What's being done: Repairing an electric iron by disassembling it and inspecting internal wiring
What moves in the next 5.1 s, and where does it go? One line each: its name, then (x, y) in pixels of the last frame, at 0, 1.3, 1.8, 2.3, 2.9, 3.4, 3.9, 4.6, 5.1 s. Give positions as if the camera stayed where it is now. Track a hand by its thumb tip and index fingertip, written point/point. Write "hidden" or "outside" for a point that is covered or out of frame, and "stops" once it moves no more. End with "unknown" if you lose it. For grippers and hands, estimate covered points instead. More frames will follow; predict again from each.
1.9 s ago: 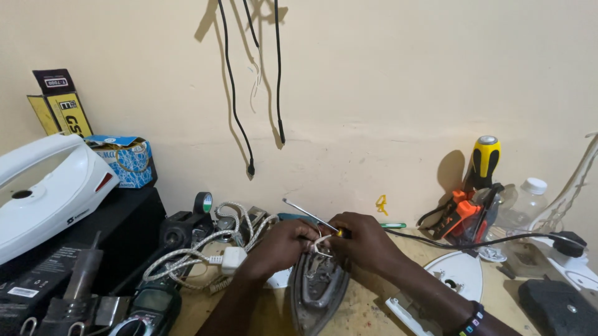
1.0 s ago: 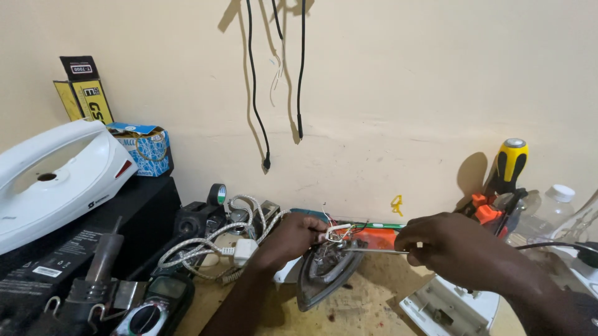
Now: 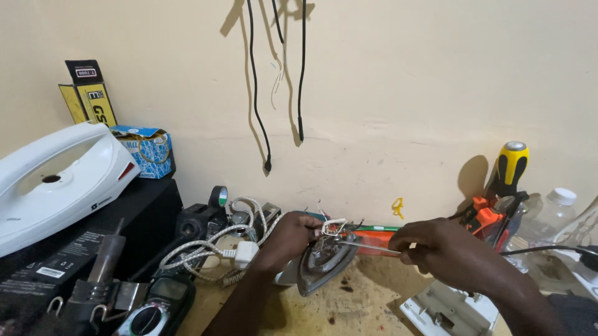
metal iron soleplate with wires: (327, 260) (323, 257) (326, 260) (337, 270) (356, 264) (357, 246) (354, 238) (347, 228) (348, 235)
screwdriver with blue and yellow handle: (393, 251) (387, 254) (388, 256) (410, 244) (393, 235) hidden hidden hidden hidden
left hand: (323, 233)/(331, 229) (314, 233)/(328, 229) (317, 233)/(326, 230) (319, 236)/(327, 233) (322, 232)/(326, 227) (321, 234)/(325, 235) (331, 225)/(329, 230) (335, 234)/(322, 194) (330, 218)/(316, 197)
right hand: (411, 258)/(394, 254) (401, 258)/(389, 257) (399, 260)/(391, 260) (427, 253)/(419, 247) (405, 242)/(400, 242) (379, 233)/(382, 238) (372, 267)/(364, 238) (366, 262)/(362, 226) (368, 213)/(360, 215)

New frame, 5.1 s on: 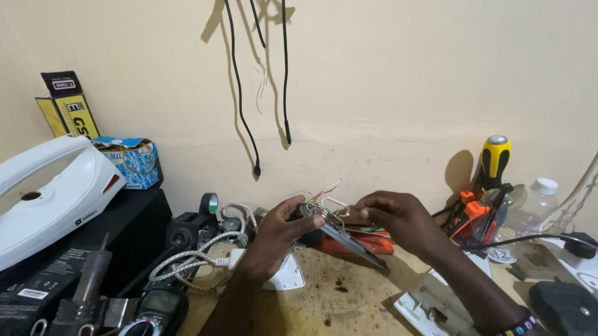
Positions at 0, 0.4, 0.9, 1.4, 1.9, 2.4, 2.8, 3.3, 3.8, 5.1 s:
left hand: (321, 220)/(306, 198) (326, 223)/(308, 193) (332, 229)/(321, 212) (332, 229)/(325, 211) (332, 230)/(325, 214) (333, 231)/(329, 212) (332, 229)/(328, 211) (332, 229)/(329, 213) (334, 230)/(331, 215) (333, 223)/(337, 209)
right hand: (359, 212)/(351, 215) (345, 209)/(337, 212) (344, 204)/(343, 211) (344, 204)/(343, 214) (345, 206)/(339, 212) (340, 203)/(347, 215) (340, 204)/(347, 216) (342, 205)/(342, 214) (343, 205)/(344, 214) (344, 204)/(347, 217)

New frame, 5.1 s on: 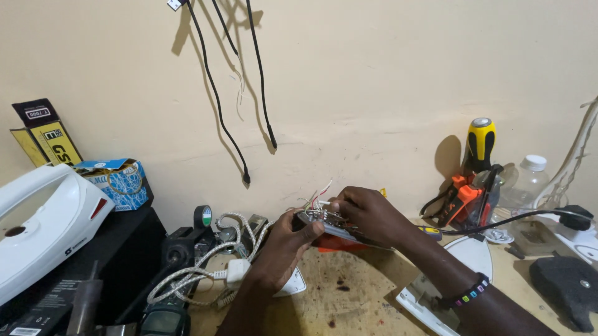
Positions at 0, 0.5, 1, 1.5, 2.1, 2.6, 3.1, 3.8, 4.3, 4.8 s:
left hand: (323, 224)/(328, 208) (323, 224)/(329, 207) (316, 221)/(320, 211) (317, 223)/(319, 210) (319, 225)/(322, 214) (325, 238)/(325, 220) (323, 242)/(316, 211) (323, 239)/(317, 211) (322, 237)/(318, 211) (322, 233)/(309, 210)
right hand: (334, 202)/(339, 215) (334, 202)/(338, 215) (334, 202)/(336, 214) (333, 203)/(338, 216) (335, 204)/(338, 218) (346, 217)/(344, 219) (349, 224)/(343, 220) (349, 226)/(347, 223) (348, 223)/(348, 221) (348, 228)/(337, 227)

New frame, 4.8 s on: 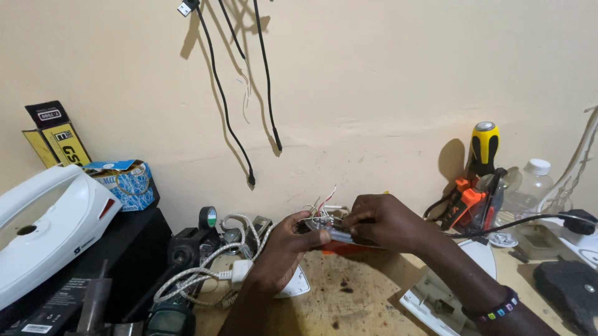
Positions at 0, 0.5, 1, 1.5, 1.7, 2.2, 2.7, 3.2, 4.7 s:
left hand: (326, 235)/(312, 212) (329, 231)/(324, 213) (330, 232)/(325, 215) (329, 233)/(323, 213) (328, 232)/(324, 214) (329, 239)/(321, 214) (332, 246)/(320, 212) (335, 239)/(319, 208) (319, 224)/(305, 204)
right hand: (352, 230)/(341, 229) (361, 226)/(342, 231) (365, 226)/(344, 232) (363, 225)/(345, 233) (362, 224)/(345, 231) (348, 215)/(343, 217) (347, 217)/(337, 217) (346, 220)/(338, 216) (383, 201)/(375, 200)

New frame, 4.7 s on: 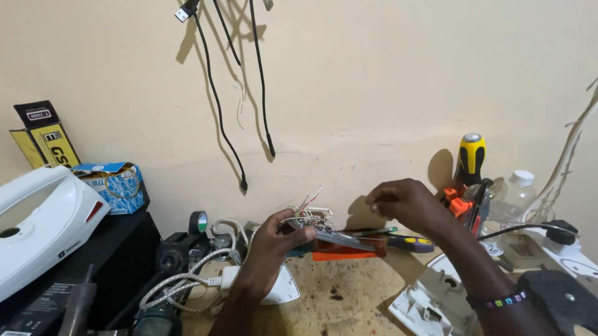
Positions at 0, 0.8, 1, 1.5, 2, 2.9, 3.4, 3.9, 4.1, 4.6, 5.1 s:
thin dark metal file: hidden hidden (474, 201) (451, 179) (382, 217) (357, 233) (355, 241) (352, 243) (351, 243) (353, 241) (356, 239)
left hand: (312, 231)/(297, 211) (319, 236)/(310, 216) (319, 237)/(314, 218) (319, 237)/(307, 218) (317, 235)/(309, 217) (318, 236)/(315, 221) (317, 235)/(307, 216) (317, 235)/(315, 218) (318, 236)/(313, 218) (319, 237)/(305, 218) (320, 238)/(318, 222)
right hand: (375, 208)/(367, 207) (464, 189)/(468, 190) (486, 190)/(488, 176) (471, 165)/(466, 166) (388, 228)/(388, 235) (340, 238)/(339, 236) (345, 242)/(335, 237) stops

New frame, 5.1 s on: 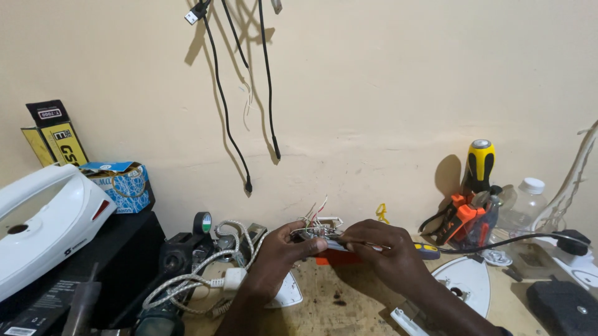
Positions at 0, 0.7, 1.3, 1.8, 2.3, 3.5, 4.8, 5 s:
thin dark metal file: (362, 244) (365, 237) (363, 229) (362, 226) (367, 221) (356, 230) (360, 246) (360, 246)
left hand: (325, 241)/(323, 226) (326, 245)/(312, 223) (330, 253)/(308, 222) (328, 253)/(308, 223) (325, 243)/(321, 228) (324, 241)/(325, 227) (326, 247)/(328, 231) (326, 249)/(329, 232)
right hand: (349, 243)/(340, 237) (350, 241)/(343, 233) (352, 237)/(344, 235) (348, 235)/(341, 235) (355, 219)/(352, 225) (342, 232)/(347, 232) (341, 242)/(351, 246) (342, 242)/(351, 248)

